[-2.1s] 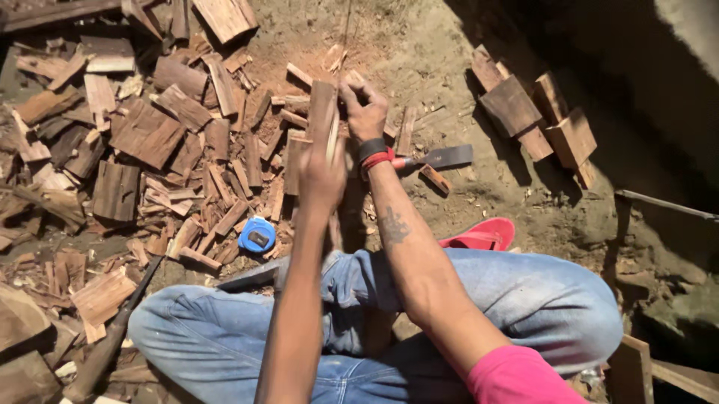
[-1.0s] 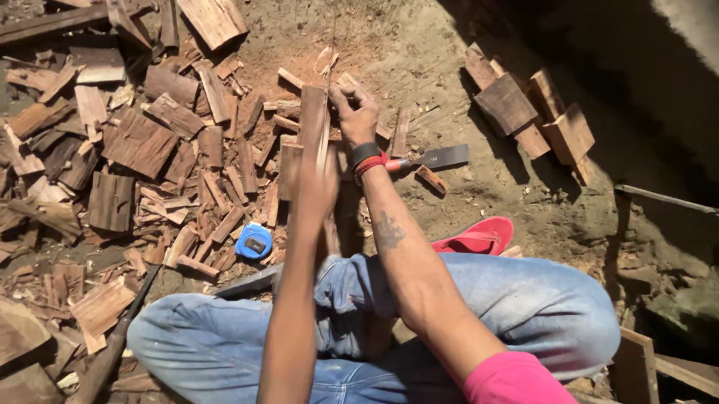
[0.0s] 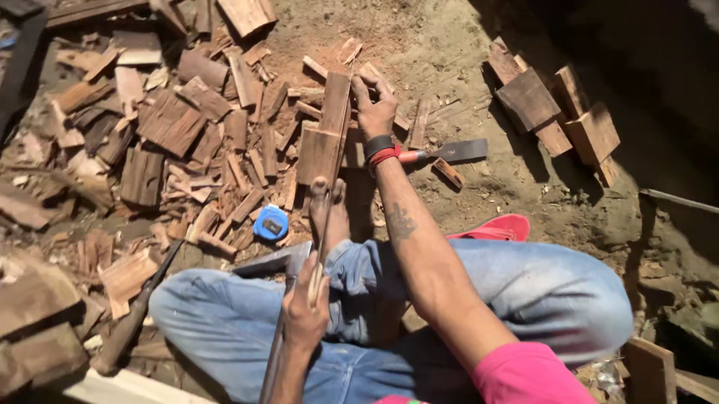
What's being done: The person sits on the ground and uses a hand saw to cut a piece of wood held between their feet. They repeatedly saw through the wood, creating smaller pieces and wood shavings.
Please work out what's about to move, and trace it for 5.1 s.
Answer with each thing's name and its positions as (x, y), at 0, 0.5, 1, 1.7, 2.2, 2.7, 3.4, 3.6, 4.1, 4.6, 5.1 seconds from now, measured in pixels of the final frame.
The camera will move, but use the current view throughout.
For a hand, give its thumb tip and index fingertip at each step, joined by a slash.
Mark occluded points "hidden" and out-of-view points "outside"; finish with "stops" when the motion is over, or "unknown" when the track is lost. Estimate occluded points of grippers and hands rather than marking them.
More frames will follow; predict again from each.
hand saw with pale handle: (336, 180) (330, 190) (344, 182) (344, 182) (344, 182) (344, 182) (352, 173) (353, 166) (353, 176) (358, 160) (363, 113)
long-handled axe: (276, 348) (288, 383) (239, 387) (66, 260) outside (8, 275) (102, 250) stops
stepped wooden block workpiece: (324, 140) (309, 120) (321, 119) (320, 125) (319, 120) (312, 121) (335, 117) (335, 114) (336, 120) (346, 126) (347, 125)
left hand: (325, 280)/(311, 255) (325, 298)/(298, 272) (287, 306)/(279, 277) (177, 236)/(192, 229) (89, 249)/(89, 244) (101, 231)/(101, 199) (359, 261)/(335, 222) (356, 250)/(341, 207) (358, 251)/(340, 213) (354, 273)/(338, 240) (365, 201)/(350, 164)
right hand: (355, 78)/(358, 74) (326, 72)/(337, 53) (339, 67)/(346, 53) (340, 64)/(341, 67) (345, 57)/(339, 61) (331, 65)/(326, 65) (359, 49)/(349, 49) (371, 47)/(360, 43) (371, 73)/(366, 41) (378, 68)/(376, 58) (382, 73)/(382, 64)

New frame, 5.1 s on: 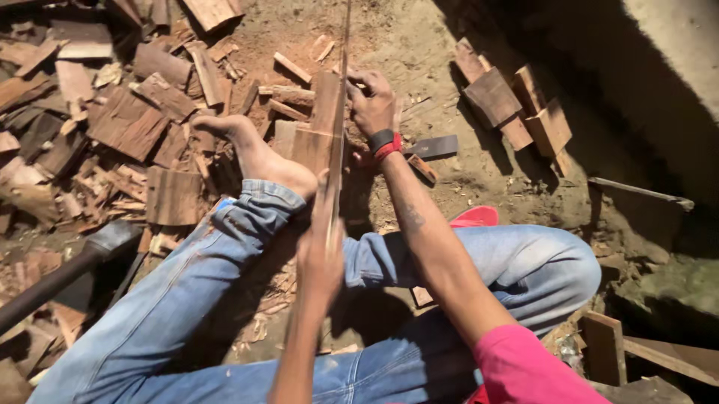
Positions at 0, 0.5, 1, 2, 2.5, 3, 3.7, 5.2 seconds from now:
hand saw with pale handle: (339, 129) (335, 198) (336, 160) (334, 177) (339, 164) (338, 144) (343, 84) (334, 133)
left hand: (345, 219)/(329, 182) (339, 321)/(320, 282) (340, 268)/(325, 241) (338, 297)/(323, 267) (341, 268)/(323, 239) (353, 255)/(337, 225) (348, 148)/(340, 136) (339, 220)/(328, 195)

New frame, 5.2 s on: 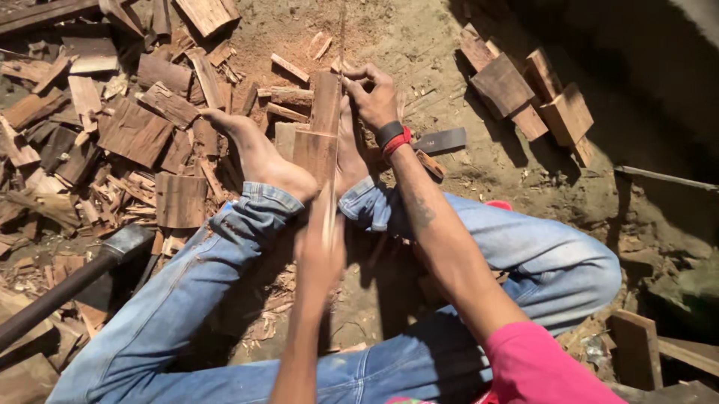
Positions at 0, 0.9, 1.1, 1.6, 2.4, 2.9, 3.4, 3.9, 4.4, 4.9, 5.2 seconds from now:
hand saw with pale handle: (337, 129) (333, 199) (349, 98) (345, 123) (343, 148) (347, 111) (356, 80) (357, 64) (355, 72) (354, 83) (344, 203)
left hand: (342, 219)/(331, 192) (338, 315)/(322, 285) (345, 187)/(336, 159) (345, 218)/(331, 194) (345, 230)/(333, 202) (349, 191)/(337, 158) (359, 151)/(353, 122) (362, 143)/(350, 113) (357, 142)/(347, 111) (353, 158)/(342, 132) (341, 318)/(325, 286)

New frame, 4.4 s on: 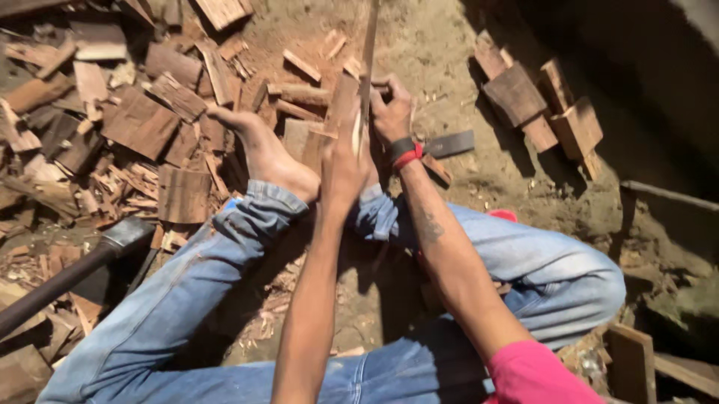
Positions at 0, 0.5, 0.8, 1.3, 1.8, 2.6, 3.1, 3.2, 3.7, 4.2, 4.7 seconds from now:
hand saw with pale handle: (365, 73) (363, 83) (349, 203) (343, 188) (345, 206) (338, 210) (356, 117) (347, 202) (340, 167) (372, 107) (378, 88)
stepped wooden block workpiece: (324, 132) (328, 136) (333, 141) (330, 141) (331, 146) (328, 142) (324, 138) (334, 141) (330, 140) (333, 135) (332, 134)
left hand: (365, 143)/(355, 111) (359, 159)/(350, 132) (344, 317)/(329, 285) (336, 307)/(319, 276) (340, 316)/(324, 283) (330, 322)/(309, 284) (353, 192)/(350, 165) (352, 171)/(345, 143) (289, 142)/(258, 117) (254, 130)/(304, 143) (279, 150)/(319, 143)

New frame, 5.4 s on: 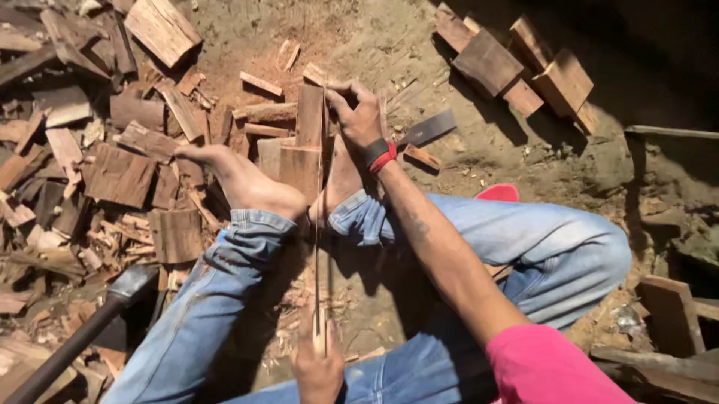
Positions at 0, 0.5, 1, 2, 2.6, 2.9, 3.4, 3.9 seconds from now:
hand saw with pale handle: (320, 202) (320, 212) (320, 204) (312, 171) (323, 110) (318, 224) (320, 197) (321, 188)
left hand: (329, 317)/(307, 294) (324, 323)/(304, 298) (328, 308)/(311, 283) (329, 258)/(310, 231) (331, 217)/(319, 191) (330, 236)/(317, 213) (329, 300)/(310, 274) (327, 273)/(313, 244)

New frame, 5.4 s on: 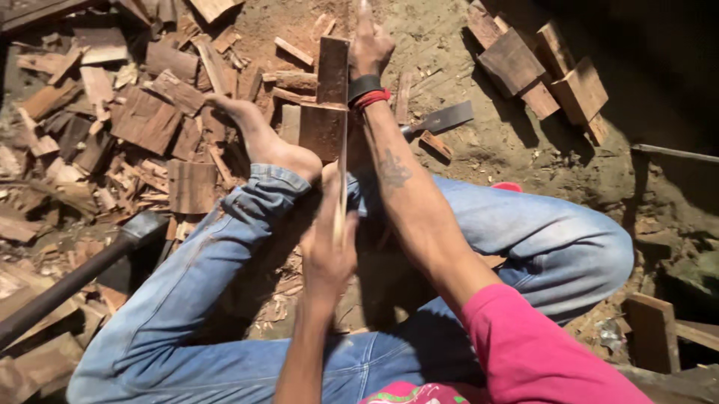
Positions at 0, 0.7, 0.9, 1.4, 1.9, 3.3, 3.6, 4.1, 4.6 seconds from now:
hand saw with pale handle: (344, 129) (354, 74) (340, 184) (347, 142) (352, 105) (340, 189) (379, 153) (347, 137) (342, 188)
left hand: (354, 199)/(336, 162) (360, 127)/(340, 85) (348, 287)/(326, 261) (348, 235)/(330, 204) (352, 191)/(338, 155) (333, 310)/(317, 286) (370, 275)/(373, 244) (348, 234)/(335, 211) (339, 302)/(326, 278)
right hand: (369, 6)/(362, 40) (366, 9)/(358, 39) (367, 10)/(360, 40) (371, 8)/(366, 41) (373, 16)/(368, 46) (382, 13)/(377, 45) (372, 13)/(371, 47) (373, 14)/(369, 45) (381, 20)/(377, 52)

